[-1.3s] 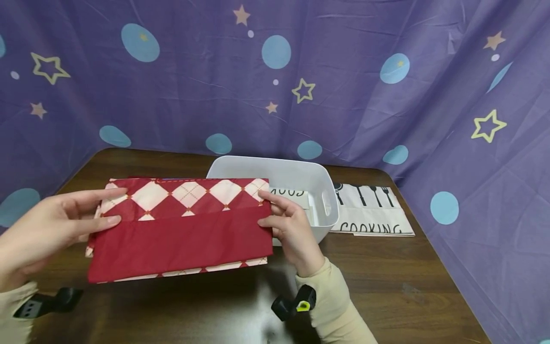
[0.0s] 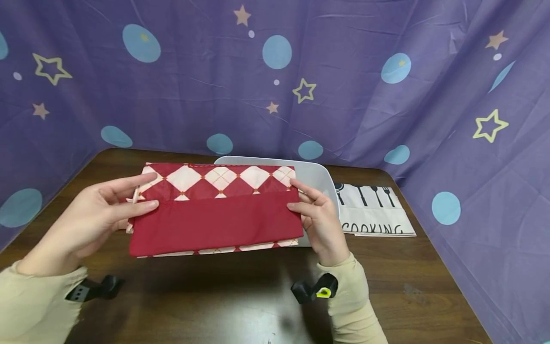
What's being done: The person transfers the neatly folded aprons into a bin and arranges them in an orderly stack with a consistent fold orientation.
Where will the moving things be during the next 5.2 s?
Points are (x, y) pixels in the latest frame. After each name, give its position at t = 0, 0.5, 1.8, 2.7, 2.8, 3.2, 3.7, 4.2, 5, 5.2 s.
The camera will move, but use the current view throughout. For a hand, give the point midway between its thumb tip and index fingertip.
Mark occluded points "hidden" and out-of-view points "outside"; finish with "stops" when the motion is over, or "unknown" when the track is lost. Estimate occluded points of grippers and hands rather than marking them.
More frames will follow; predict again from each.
folded red apron with diamond pattern: (217, 207) (227, 201) (250, 187) (264, 184) (265, 184) (269, 184) (270, 185) (267, 207) stops
left hand: (151, 191) (160, 182) (178, 166) (199, 166) (200, 165) (203, 167) (205, 165) (203, 169) (196, 164) (196, 164)
right hand: (283, 191) (291, 187) (313, 177) (324, 176) (324, 177) (325, 178) (324, 179) (321, 183) (320, 179) (320, 178)

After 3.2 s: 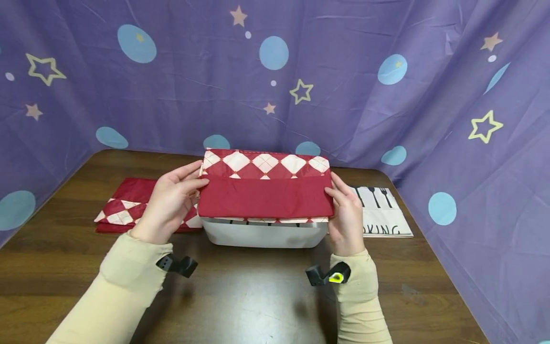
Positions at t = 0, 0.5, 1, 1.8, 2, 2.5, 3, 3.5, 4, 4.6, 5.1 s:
folded red apron with diamond pattern: (266, 185) (268, 186) (264, 208) stops
left hand: (199, 168) (201, 166) (199, 170) (192, 165) (193, 165) (200, 165) (215, 171) (229, 180) (245, 191) (267, 205) (281, 215)
right hand: (323, 179) (321, 179) (318, 183) (318, 180) (317, 178) (326, 177) (334, 179) (339, 180) (350, 181) (354, 188) (362, 196)

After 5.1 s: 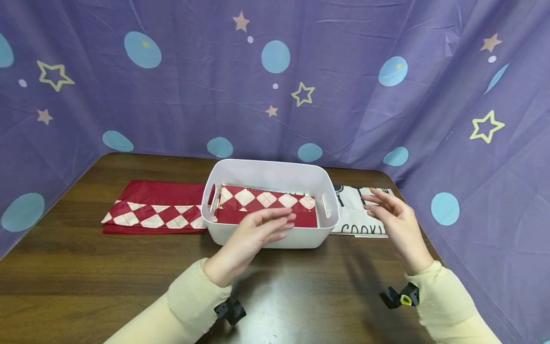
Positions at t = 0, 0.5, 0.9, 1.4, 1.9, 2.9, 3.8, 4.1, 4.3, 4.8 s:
folded white apron with COOKING utensil print: (365, 212) (365, 212) (365, 212) (365, 212) (365, 212) (367, 211) (368, 215) (369, 218) (370, 220) (371, 225)
left hand: (283, 215) (295, 227) (304, 239) (312, 248) (315, 253) unknown
right hand: (364, 196) (371, 203) (378, 209) (380, 211) (378, 211) (380, 210) (383, 219) (385, 221) (386, 224) (388, 227)

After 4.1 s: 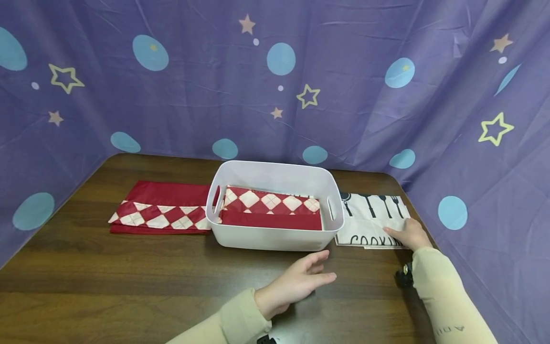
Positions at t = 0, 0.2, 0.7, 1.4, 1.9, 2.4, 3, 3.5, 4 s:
folded white apron with COOKING utensil print: (374, 221) (375, 224) (376, 228) (377, 234) (379, 239) (380, 244) (381, 247) stops
left hand: (327, 264) (328, 264) (331, 264) (332, 263) (338, 265) (337, 264) (339, 260) (341, 255) (340, 255)
right hand: (391, 225) (393, 227) (394, 230) (395, 236) (395, 241) (395, 245) (396, 248) (399, 245) (401, 244)

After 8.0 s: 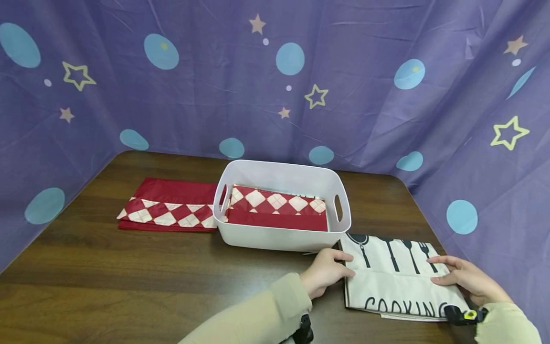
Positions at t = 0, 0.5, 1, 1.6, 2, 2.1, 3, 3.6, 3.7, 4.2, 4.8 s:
folded white apron with COOKING utensil print: (398, 275) (399, 278) (403, 282) (412, 273) (413, 264) (412, 262) (393, 245) (376, 238) (374, 237) (359, 230) (338, 224)
left hand: (350, 268) (349, 268) (357, 269) (366, 262) (368, 252) (366, 249) (342, 225) (319, 214) (317, 213) (300, 206) (279, 201)

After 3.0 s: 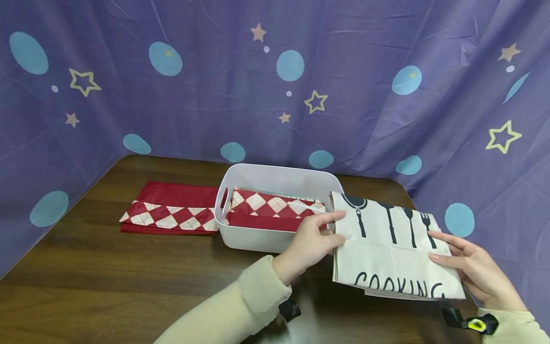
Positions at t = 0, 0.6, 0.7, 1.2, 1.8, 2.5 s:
folded white apron with COOKING utensil print: (391, 247) (374, 239) (373, 238) (358, 232) (337, 226) (316, 213)
left hand: (341, 226) (319, 216) (317, 215) (300, 208) (279, 203) (259, 193)
right hand: (424, 245) (412, 238) (411, 238) (396, 231) (375, 224) (356, 209)

